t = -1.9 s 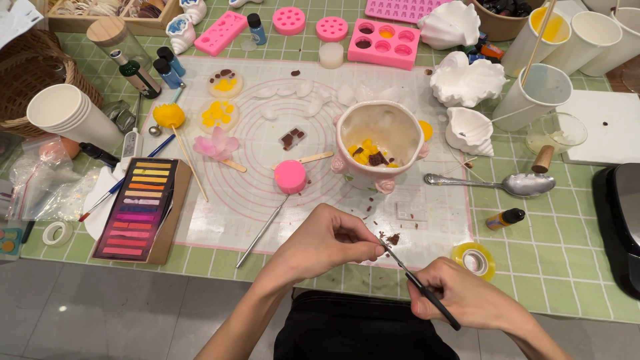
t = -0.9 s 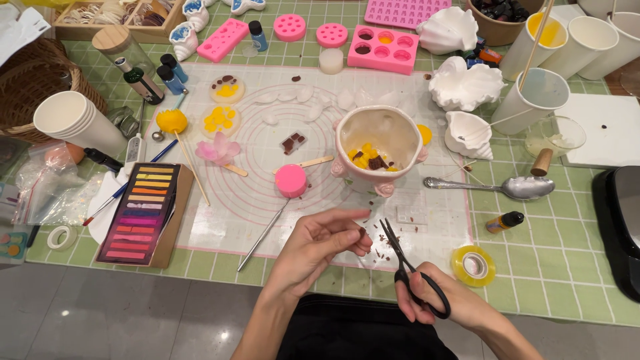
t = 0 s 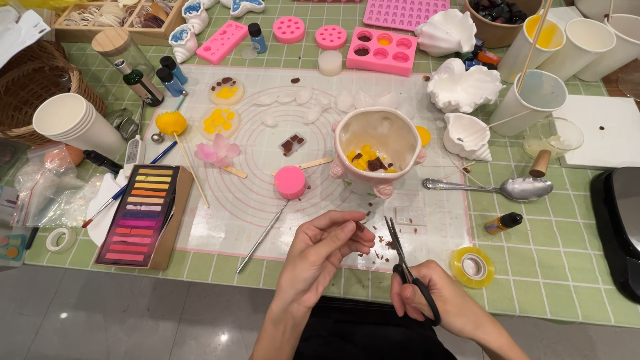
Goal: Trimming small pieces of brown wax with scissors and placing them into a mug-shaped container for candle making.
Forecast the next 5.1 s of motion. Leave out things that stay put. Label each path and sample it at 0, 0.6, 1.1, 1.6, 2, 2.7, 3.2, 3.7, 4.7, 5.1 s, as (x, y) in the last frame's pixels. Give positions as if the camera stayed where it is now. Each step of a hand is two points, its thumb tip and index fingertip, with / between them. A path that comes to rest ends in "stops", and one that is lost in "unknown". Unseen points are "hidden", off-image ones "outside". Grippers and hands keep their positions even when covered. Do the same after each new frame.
black-handled scissors: (406, 270) (405, 264) (406, 264) (409, 264) (446, 234) (453, 233) (472, 228) (444, 235) (400, 274) (401, 274)
small brown wax piece: (359, 226) (373, 242) (370, 242) (367, 239) (381, 244) (405, 252) (384, 169) hidden hidden hidden
left hand: (347, 226)/(363, 217) (363, 245)/(364, 233) (363, 247)/(365, 236) (362, 245)/(360, 241) (381, 251)/(380, 231) (402, 260)/(402, 240) (377, 179)/(376, 170) (393, 253)/(390, 241) (375, 242)/(377, 231) (376, 242)/(380, 235)
right hand: (404, 288)/(407, 311) (379, 292)/(425, 280) (412, 280)/(433, 278) (420, 284)/(437, 277) (405, 254)/(392, 248) (416, 248)/(418, 262) (432, 232)/(423, 244) (431, 253)/(465, 250) (391, 297)/(396, 293) (393, 294)/(399, 292)

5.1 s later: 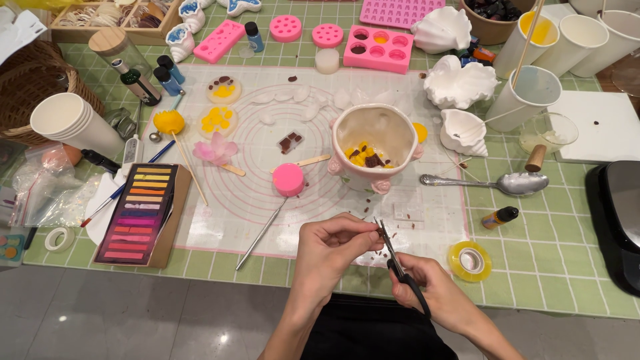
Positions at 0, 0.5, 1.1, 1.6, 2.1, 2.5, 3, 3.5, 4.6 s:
small brown wax piece: (380, 232) (380, 231) (371, 229) (375, 226) (374, 226) (374, 223) (373, 221) (373, 222) (361, 223)
left hand: (372, 236)/(377, 228) (373, 235)/(377, 228) (366, 232)/(365, 217) (368, 231)/(369, 223) (368, 228)/(370, 222) (370, 229)/(370, 221) (371, 227)/(371, 220) (370, 227)/(370, 221) (356, 229)/(360, 218)
right hand: (390, 287)/(395, 285) (391, 283)/(402, 288) (398, 288)/(399, 294) (390, 290)/(389, 290) (384, 285)/(387, 286) (383, 283)/(385, 283) (378, 278)/(384, 282) (380, 277)/(396, 289) (400, 271)/(395, 288)

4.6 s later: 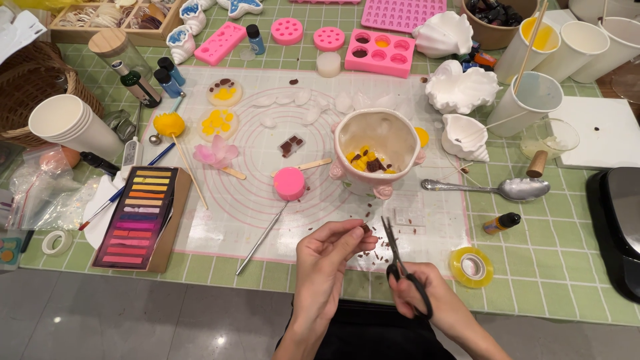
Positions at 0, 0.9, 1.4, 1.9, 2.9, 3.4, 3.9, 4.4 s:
small brown wax piece: (365, 229) (377, 235) (378, 235) (362, 225) (376, 232) stops
left hand: (359, 234)/(363, 223) (370, 240)/(372, 232) (373, 239)/(374, 233) (360, 230)/(362, 213) (370, 235)/(371, 227) (374, 237)/(375, 229) stops
right hand: (403, 276)/(397, 293) (391, 292)/(396, 294) (390, 292)/(399, 298) (393, 275)/(407, 297) (394, 291)/(398, 297) (393, 289)/(398, 296) (395, 288)/(400, 295) (390, 286)/(405, 297)

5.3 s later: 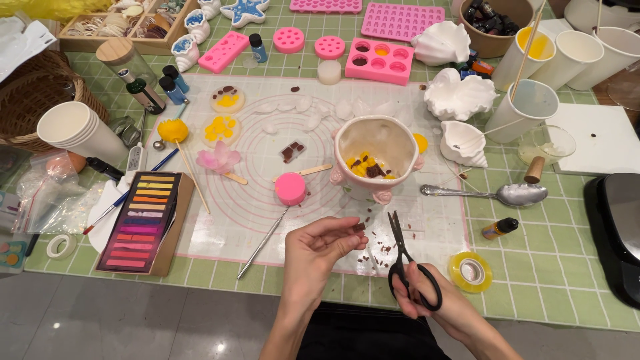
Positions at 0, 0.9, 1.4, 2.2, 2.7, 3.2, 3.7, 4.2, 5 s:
black-handled scissors: (405, 259) (410, 272) (411, 258) (460, 233) (433, 227) (448, 211) (446, 202) (441, 221) (493, 237)
small clear empty mold: (410, 221) (410, 221) (410, 221) (410, 221) (410, 221) (418, 211) (426, 200) (431, 199) (431, 199)
left hand: (356, 240)/(358, 223) (376, 215)/(380, 196) (349, 225)/(344, 219) (333, 244)/(341, 220) (304, 222)/(309, 196) (317, 222)/(330, 206) (360, 248)/(374, 223) (363, 237)/(374, 231) (419, 260)/(420, 236)
right hand: (409, 263)/(402, 293) (446, 273)/(418, 313) (403, 266)/(403, 292) (431, 231)/(427, 241) (413, 236)/(429, 208) (423, 218)/(448, 201) (429, 209)/(447, 188) (413, 229)/(432, 216) (451, 224)/(467, 218)

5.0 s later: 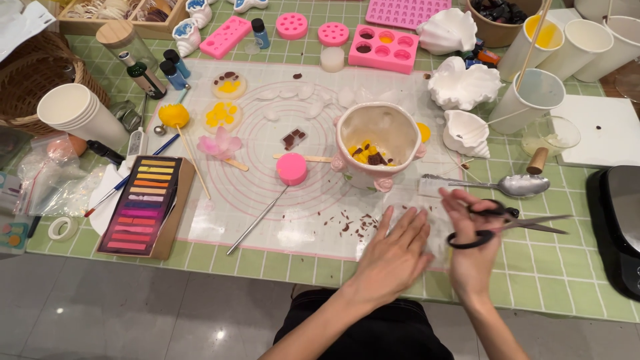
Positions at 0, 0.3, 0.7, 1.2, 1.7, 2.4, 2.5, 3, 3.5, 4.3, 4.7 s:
black-handled scissors: (495, 226) (544, 236) (539, 230) (485, 230) (407, 223) (443, 223) (433, 236) (406, 238) (440, 224) (417, 229) (443, 229)
small clear chocolate-bar mold: (294, 138) (294, 138) (294, 138) (294, 138) (294, 138) (294, 138) (294, 138) (294, 138) (294, 138) (294, 138) (286, 123)
brown wax shavings: (360, 226) (349, 223) (359, 222) (332, 222) (364, 226) stops
left hand: (420, 248)/(421, 225) (423, 264)/(394, 216) (444, 257)/(430, 215) (391, 247)/(390, 221) (353, 240)/(335, 212) (309, 228)/(317, 222) (320, 248)/(326, 253) (346, 237)/(351, 239) (363, 235)/(367, 236) (284, 129)/(285, 125) (293, 135)/(284, 127)
right hand: (453, 213)/(470, 207) (495, 222)/(509, 212) (493, 220)/(505, 211) (449, 222)/(455, 216) (376, 226)/(392, 207) (413, 226)/(420, 211) (408, 245)/(411, 235) (384, 253)/(384, 248) (413, 228)/(413, 227) (400, 237)/(394, 239) (412, 235)/(405, 230)

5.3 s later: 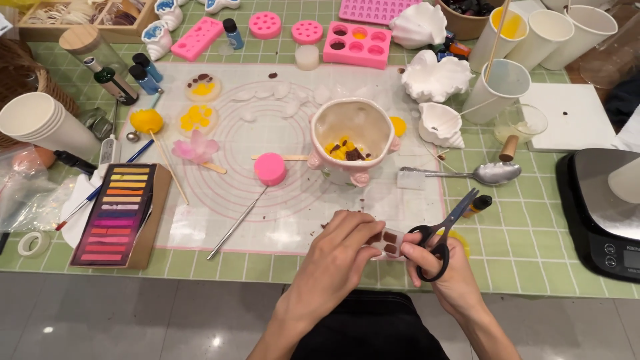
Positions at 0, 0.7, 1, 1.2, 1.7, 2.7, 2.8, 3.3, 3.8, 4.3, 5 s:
black-handled scissors: (441, 233) (453, 232) (454, 231) (455, 230) (459, 216) (470, 204) (472, 199) (444, 174) (448, 226) (432, 205) (476, 205)
small clear chocolate-bar mold: (387, 241) (400, 229) (402, 225) (404, 222) (415, 212) (423, 206) (426, 203) (422, 181) stops
brown wax chunk: hidden hidden hidden hidden hidden hidden (402, 206) (395, 205) (414, 219) (419, 212) (416, 204)
left hand: (373, 253)/(380, 225) (399, 243)/(391, 214) (405, 239)/(398, 213) (406, 234)/(402, 212) (403, 212)/(407, 198) (408, 207)/(408, 199) (397, 204)/(401, 197) (381, 203)/(388, 197) (401, 217)/(404, 208) (403, 201)/(413, 186) (395, 219)/(399, 216)
right hand: (404, 245)/(402, 248) (412, 233)/(409, 231) (414, 232)/(411, 230) (415, 230)/(410, 229) (423, 218)/(422, 215) (437, 205)/(433, 205) (441, 201)/(438, 201) (429, 181)/(431, 176) (422, 229)/(416, 226) (433, 223)/(435, 233) (474, 218)/(443, 215)

